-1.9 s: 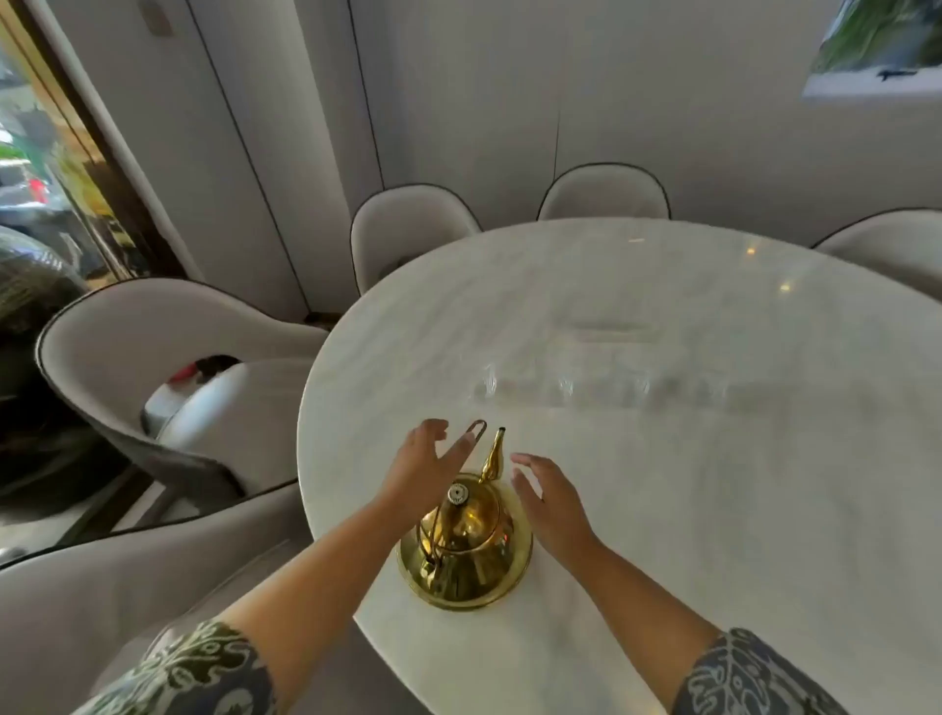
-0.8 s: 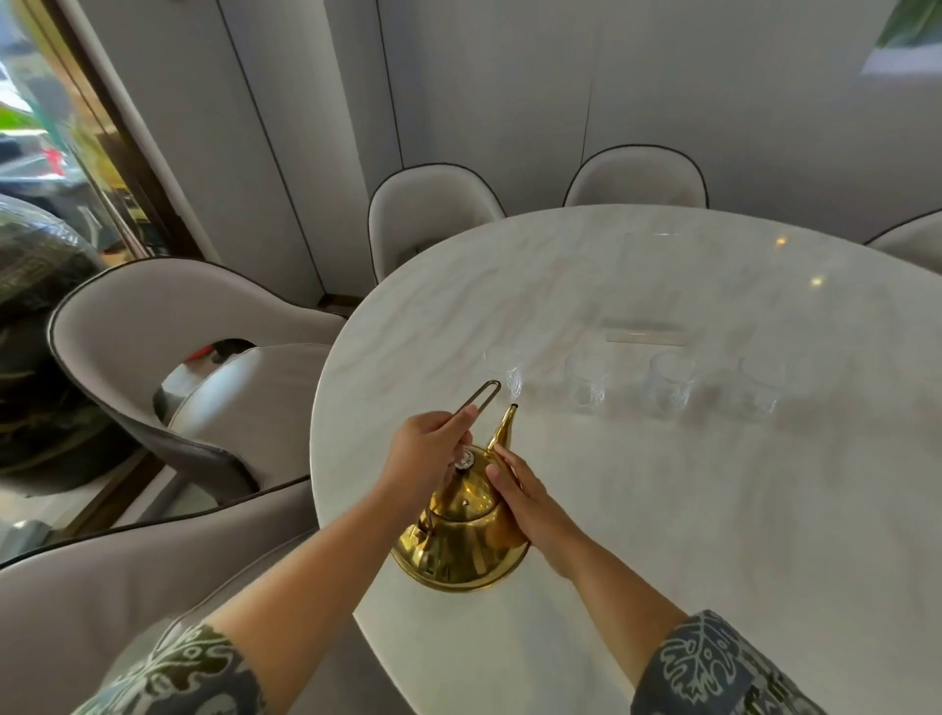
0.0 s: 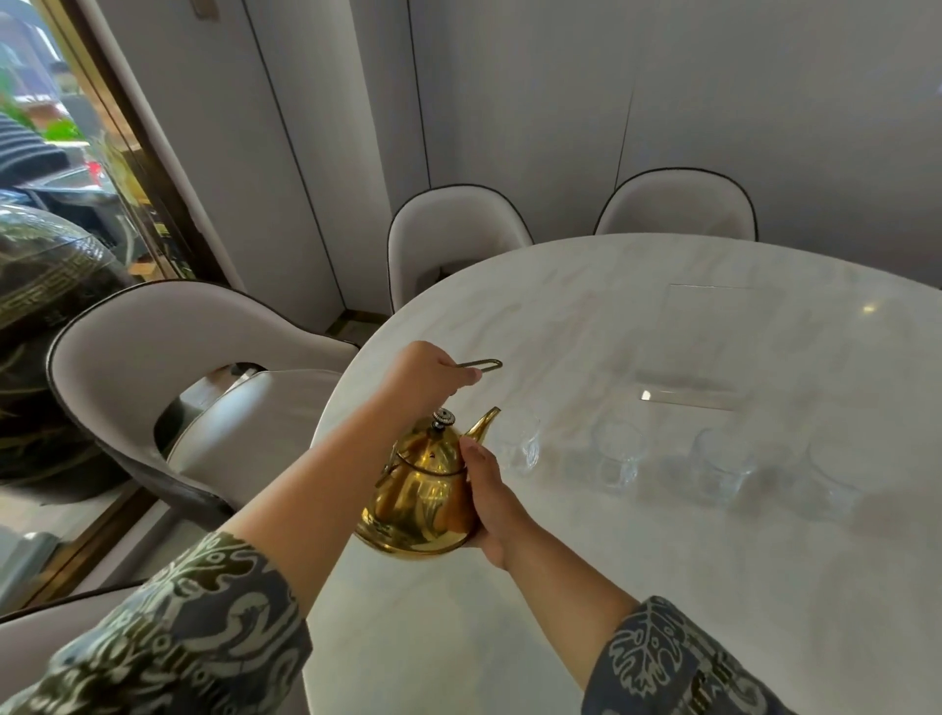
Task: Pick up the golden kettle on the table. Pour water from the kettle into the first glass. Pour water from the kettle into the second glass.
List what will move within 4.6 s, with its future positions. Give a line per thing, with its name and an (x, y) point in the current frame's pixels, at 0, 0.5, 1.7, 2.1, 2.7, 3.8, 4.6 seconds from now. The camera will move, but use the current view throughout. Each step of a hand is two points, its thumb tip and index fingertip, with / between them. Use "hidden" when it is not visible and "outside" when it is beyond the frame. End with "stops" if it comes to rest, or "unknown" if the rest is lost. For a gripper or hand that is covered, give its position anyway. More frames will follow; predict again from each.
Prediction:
golden kettle: (421, 489) (419, 478) (416, 466) (415, 464) (414, 461) (424, 492) (454, 516)
left hand: (481, 367)/(460, 385) (500, 365)/(479, 376) (499, 366)/(485, 369) (498, 368)/(487, 371) (501, 363)/(490, 367) (480, 382)/(467, 396) (498, 389)/(488, 401)
right hand: (460, 435)/(453, 442) (463, 437)/(448, 451) (464, 426)/(435, 445) (465, 428)/(432, 447) (463, 420)/(433, 443) (463, 438)/(455, 453) (502, 453)/(505, 442)

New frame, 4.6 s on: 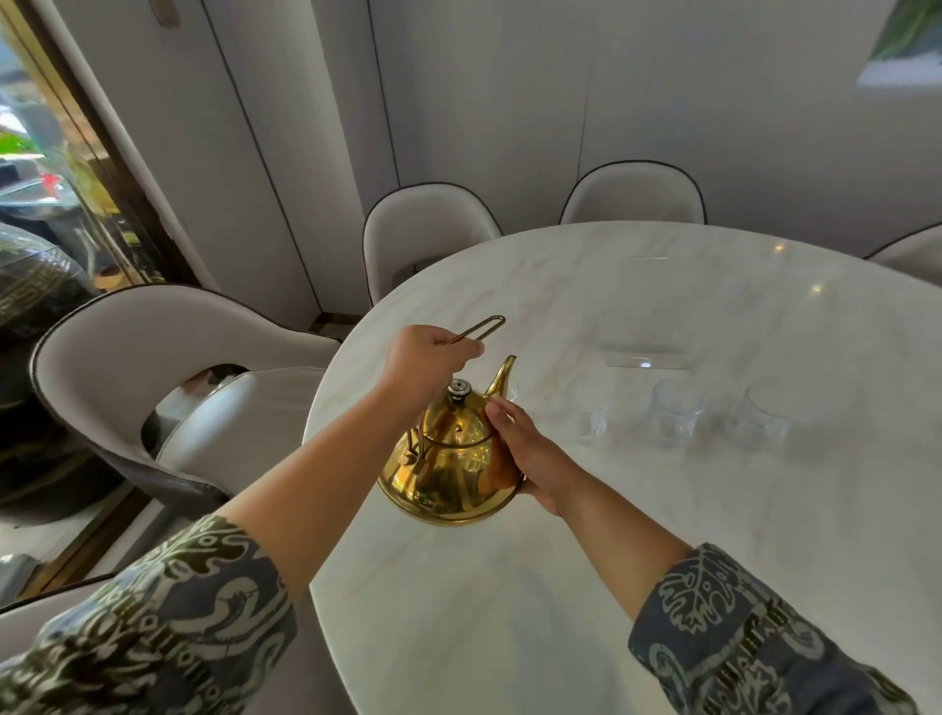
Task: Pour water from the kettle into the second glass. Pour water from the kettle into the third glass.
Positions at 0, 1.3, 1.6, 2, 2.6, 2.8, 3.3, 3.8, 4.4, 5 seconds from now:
golden kettle: (449, 456) (526, 426) (528, 419) (526, 418) (525, 415) (525, 412) (526, 408) (525, 405) (525, 428) (536, 454)
left hand: (481, 338)/(473, 352) (593, 334)/(589, 338) (600, 329)/(598, 330) (599, 331)/(597, 332) (601, 329)/(596, 330) (601, 326)/(595, 328) (600, 326)/(595, 327) (601, 325)/(595, 326) (589, 334)/(576, 341) (586, 346)/(578, 355)
right hand: (488, 397)/(488, 396) (570, 393)/(546, 417) (570, 387)/(540, 415) (567, 389)/(538, 415) (568, 386)/(535, 414) (568, 384)/(534, 413) (569, 381)/(538, 408) (569, 381)/(537, 407) (568, 391)/(546, 416) (579, 406)/(566, 415)

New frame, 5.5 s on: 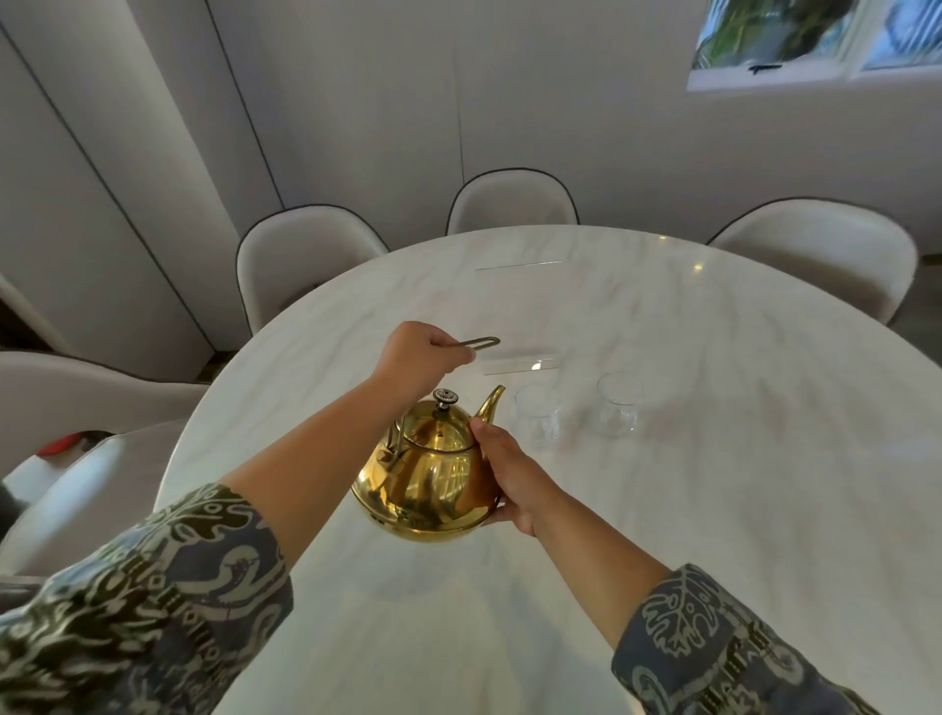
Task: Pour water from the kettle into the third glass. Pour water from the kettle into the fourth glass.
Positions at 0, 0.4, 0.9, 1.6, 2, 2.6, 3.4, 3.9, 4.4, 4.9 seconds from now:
golden kettle: (428, 469) (455, 443) (469, 427) (471, 420) (470, 416) (470, 410) (474, 408) (470, 420) (470, 452) (490, 472)
left hand: (475, 348)/(468, 354) (523, 330)/(505, 340) (539, 326)/(522, 332) (540, 329)/(528, 325) (538, 331)/(530, 323) (539, 329)/(533, 320) (547, 328)/(541, 319) (543, 329)/(530, 325) (514, 345)/(503, 355) (530, 357)/(522, 361)
right hand: (471, 416)/(470, 428) (503, 405)/(489, 427) (517, 391)/(496, 420) (518, 390)/(492, 421) (518, 388)/(490, 418) (521, 385)/(495, 412) (526, 387)/(496, 412) (520, 391)/(493, 421) (511, 405)/(501, 422) (532, 420)/(525, 432)

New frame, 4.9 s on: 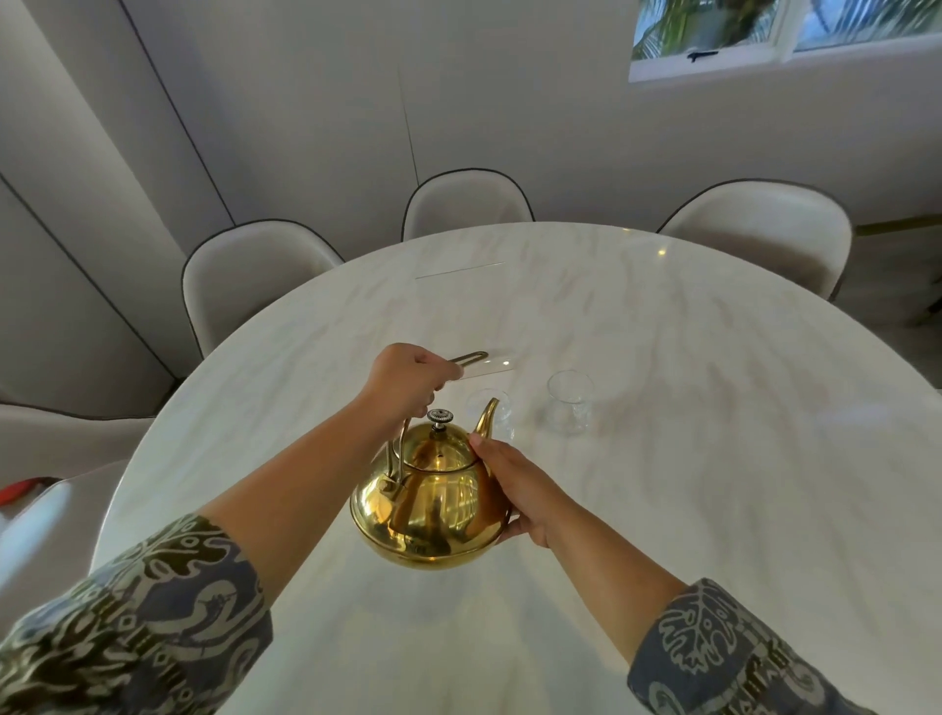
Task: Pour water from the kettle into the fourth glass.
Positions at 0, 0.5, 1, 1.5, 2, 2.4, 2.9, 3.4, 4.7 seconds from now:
golden kettle: (431, 491) (494, 452) (516, 418) (515, 407) (511, 404) (513, 400) (507, 394) (509, 392) (505, 404)
left hand: (461, 368)/(454, 373) (551, 329)/(538, 336) (579, 312)/(566, 318) (574, 311)/(569, 312) (579, 311)/(571, 310) (584, 312)/(576, 310) (580, 308)/(571, 306) (584, 309)/(578, 304) (578, 310)/(566, 308)
right hand: (471, 432)/(470, 444) (547, 401)/(531, 423) (568, 378)/(546, 415) (566, 372)/(545, 412) (563, 372)/(541, 410) (563, 371)/(539, 412) (558, 366)/(533, 408) (561, 364)/(534, 405) (560, 372)/(538, 413)

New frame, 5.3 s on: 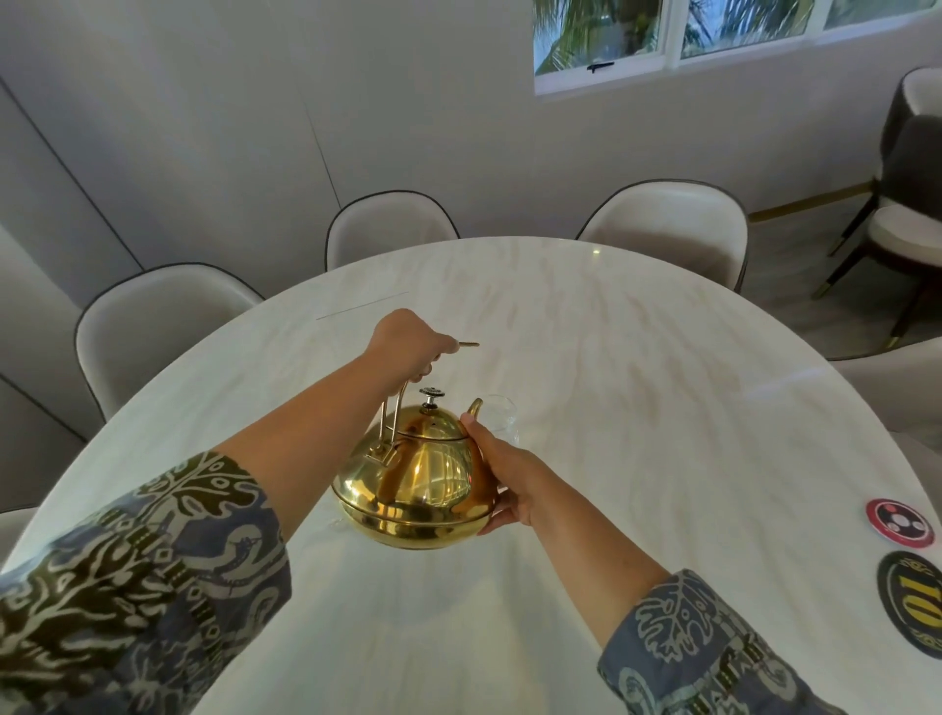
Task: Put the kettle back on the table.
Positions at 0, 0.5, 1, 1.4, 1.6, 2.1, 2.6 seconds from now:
golden kettle: (417, 473) (410, 491) (255, 713) outside outside outside outside
left hand: (458, 344)/(442, 357) (432, 352)/(424, 361) (256, 515)/(197, 583) outside outside outside outside
right hand: (458, 414)/(464, 460) (448, 419)/(448, 437) (301, 588)/(337, 541) outside/(216, 713) outside outside outside

